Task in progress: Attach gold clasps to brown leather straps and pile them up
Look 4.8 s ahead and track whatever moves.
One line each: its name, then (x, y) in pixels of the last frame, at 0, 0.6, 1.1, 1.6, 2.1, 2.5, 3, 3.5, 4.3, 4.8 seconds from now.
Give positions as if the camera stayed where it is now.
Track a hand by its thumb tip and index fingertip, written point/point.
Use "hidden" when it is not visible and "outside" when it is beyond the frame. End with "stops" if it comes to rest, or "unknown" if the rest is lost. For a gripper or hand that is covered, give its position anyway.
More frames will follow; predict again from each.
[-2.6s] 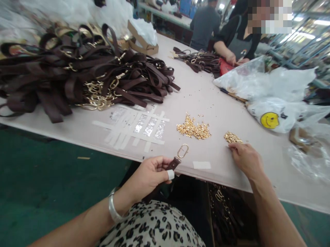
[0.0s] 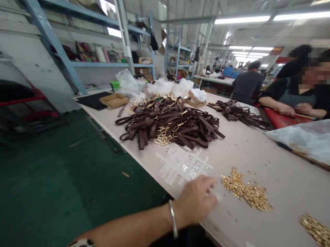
brown leather strap with gold clasp: hidden (188, 145) (184, 168) (182, 188) (180, 180) (189, 191) (212, 233) (216, 237) (217, 233) (226, 245)
left hand: (216, 199)/(220, 185) (186, 139)/(184, 137) (182, 171)/(189, 168) (182, 201)/(184, 194) (179, 185)/(182, 178) (187, 200)/(190, 197) outside/(221, 230) outside (215, 242)/(220, 228) outside/(230, 238)

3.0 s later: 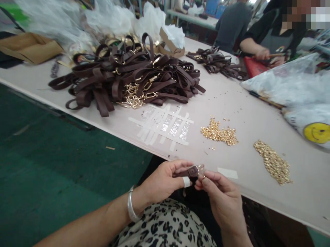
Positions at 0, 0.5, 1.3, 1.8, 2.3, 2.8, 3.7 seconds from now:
brown leather strap with gold clasp: (191, 172) (194, 174) (195, 171) (202, 176) (197, 178) (196, 178) (200, 168)
left hand: (196, 183)/(199, 168) (200, 183)/(210, 180) (194, 177)/(198, 166) (200, 181)/(205, 171) (202, 187)/(201, 176) (202, 186)/(200, 182) (203, 176)/(203, 171)
right hand: (202, 180)/(203, 174) (199, 180)/(199, 179) (264, 180)/(263, 174) (253, 172)/(253, 162) (270, 182)/(269, 177) (251, 164)/(246, 159) (212, 177)/(213, 174)

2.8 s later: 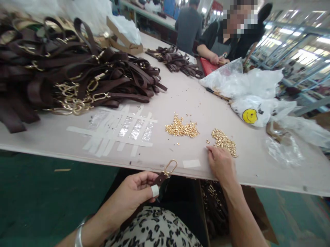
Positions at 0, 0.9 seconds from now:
brown leather strap with gold clasp: (160, 180) (163, 169)
left hand: (165, 187)/(164, 183) (166, 177)/(167, 171)
right hand: (210, 151)/(207, 148) (173, 174)/(175, 171)

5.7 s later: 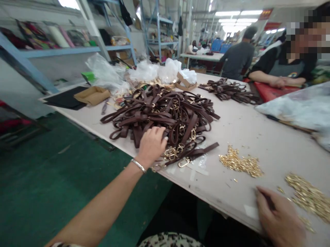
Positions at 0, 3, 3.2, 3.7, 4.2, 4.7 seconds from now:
brown leather strap with gold clasp: hidden (244, 218) (236, 214) (233, 204) (234, 200) (234, 206)
right hand: (260, 197)/(260, 191) (252, 226)/(251, 219) (283, 234)/(281, 220) (295, 211)/(285, 202) (270, 215)/(272, 212) (245, 220)/(246, 222)

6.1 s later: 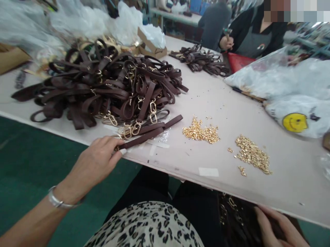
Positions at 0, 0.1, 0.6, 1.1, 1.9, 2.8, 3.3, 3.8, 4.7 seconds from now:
brown leather strap with gold clasp: (139, 140) (141, 141) (150, 143) (178, 153) (182, 158) (183, 167) (173, 157) (186, 158) (199, 161)
left hand: (121, 150)/(124, 146) (122, 151)/(123, 148) (135, 158)/(137, 153) (166, 171)/(168, 166) (174, 180)/(176, 171) (179, 176)/(179, 182) (183, 186)/(188, 185) (178, 189)/(184, 193) (186, 185)/(196, 172)
right hand: (259, 211)/(259, 204) (237, 194)/(236, 185) (207, 151)/(208, 142) (211, 143)/(210, 141) (205, 166)/(209, 162) (185, 187)/(190, 182) (188, 187)/(193, 185) (184, 185)/(188, 183) (210, 175)/(213, 171)

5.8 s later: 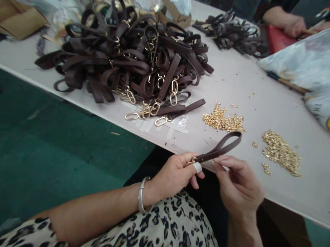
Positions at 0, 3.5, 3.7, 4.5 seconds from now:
brown leather strap with gold clasp: (185, 110) (186, 111) (187, 111) (200, 112)
left hand: (204, 165)/(209, 164) (168, 120)/(170, 117) (169, 120)/(171, 118) (186, 136)/(187, 130)

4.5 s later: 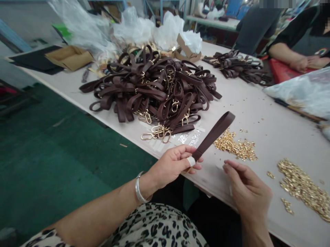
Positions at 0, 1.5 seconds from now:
brown leather strap with gold clasp: (211, 138) (236, 172)
left hand: (198, 160)/(198, 153) (216, 187)/(222, 179)
right hand: (225, 166)/(226, 160) (226, 189)/(230, 186)

